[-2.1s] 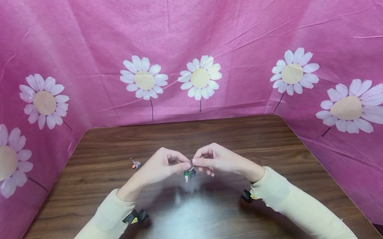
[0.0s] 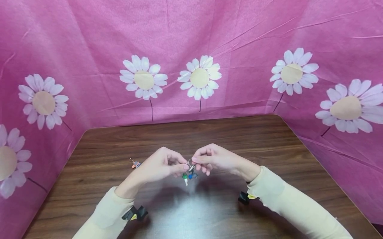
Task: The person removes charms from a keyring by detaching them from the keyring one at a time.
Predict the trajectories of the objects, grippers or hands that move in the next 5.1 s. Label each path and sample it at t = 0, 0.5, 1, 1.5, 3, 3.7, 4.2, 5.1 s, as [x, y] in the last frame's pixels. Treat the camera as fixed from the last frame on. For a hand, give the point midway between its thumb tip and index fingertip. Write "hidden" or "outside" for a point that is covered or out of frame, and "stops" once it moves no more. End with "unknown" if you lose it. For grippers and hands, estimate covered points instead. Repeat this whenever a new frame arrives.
green and cream charm: [186, 178] [185, 177] [186, 179] [183, 181] [179, 182] [157, 173] [147, 161] [147, 155]
blue and gray charm: [192, 176] [193, 182] [193, 175] [194, 187] [205, 176] stops
metal keyring with key: [191, 165] [192, 170] [193, 169] [192, 172] [198, 158] stops
left hand: [192, 171] [193, 170] [193, 171] [193, 170] [183, 172] [156, 163] [144, 150] [139, 152]
right hand: [196, 167] [200, 175] [198, 170] [197, 172] [201, 157] stops

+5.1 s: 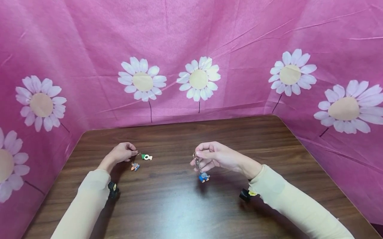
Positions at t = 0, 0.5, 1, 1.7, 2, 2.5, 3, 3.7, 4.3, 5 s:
blue and gray charm: [204, 177] [197, 175] [202, 175] [194, 167] [193, 168] [191, 169] [193, 172] [191, 174] [189, 172] [191, 176]
metal keyring with key: [196, 158] [194, 157] [196, 156] [194, 154] [192, 154] [193, 156] [193, 157] [193, 158] [190, 159] [193, 167]
left hand: [138, 154] [138, 154] [145, 150] [197, 165] [199, 166] [195, 163] [197, 163] [195, 164] [191, 164] [194, 171]
right hand: [199, 158] [197, 158] [199, 156] [197, 153] [196, 154] [197, 156] [198, 156] [197, 158] [196, 162] [203, 173]

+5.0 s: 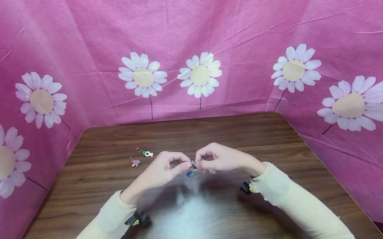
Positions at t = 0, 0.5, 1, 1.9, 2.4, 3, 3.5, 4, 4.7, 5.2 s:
blue and gray charm: [191, 174] [188, 168] [186, 169] [193, 166] [190, 172] [193, 171] [194, 180] [190, 171] [189, 173] [188, 168]
metal keyring with key: [193, 165] [192, 159] [191, 159] [193, 153] [195, 163] [196, 161] [198, 172] [193, 163] [193, 164] [193, 160]
left hand: [195, 169] [193, 165] [191, 161] [194, 161] [194, 166] [195, 168] [196, 174] [193, 169] [194, 164] [194, 160]
right hand: [203, 171] [201, 163] [199, 166] [198, 156] [203, 166] [207, 166] [209, 174] [204, 168] [203, 167] [201, 161]

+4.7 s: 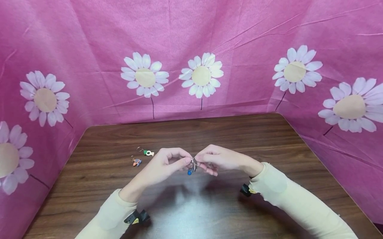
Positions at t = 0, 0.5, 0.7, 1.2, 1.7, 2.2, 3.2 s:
blue and gray charm: [190, 172] [189, 167] [187, 170] [188, 178] [187, 179] [168, 179] [129, 172]
metal keyring with key: [194, 163] [194, 159] [195, 159] [196, 150] [198, 146] [212, 147] [226, 150]
left hand: [195, 163] [195, 159] [195, 159] [197, 165] [196, 167] [177, 167] [127, 163]
right hand: [204, 167] [202, 161] [201, 160] [200, 152] [204, 147] [214, 143] [228, 145]

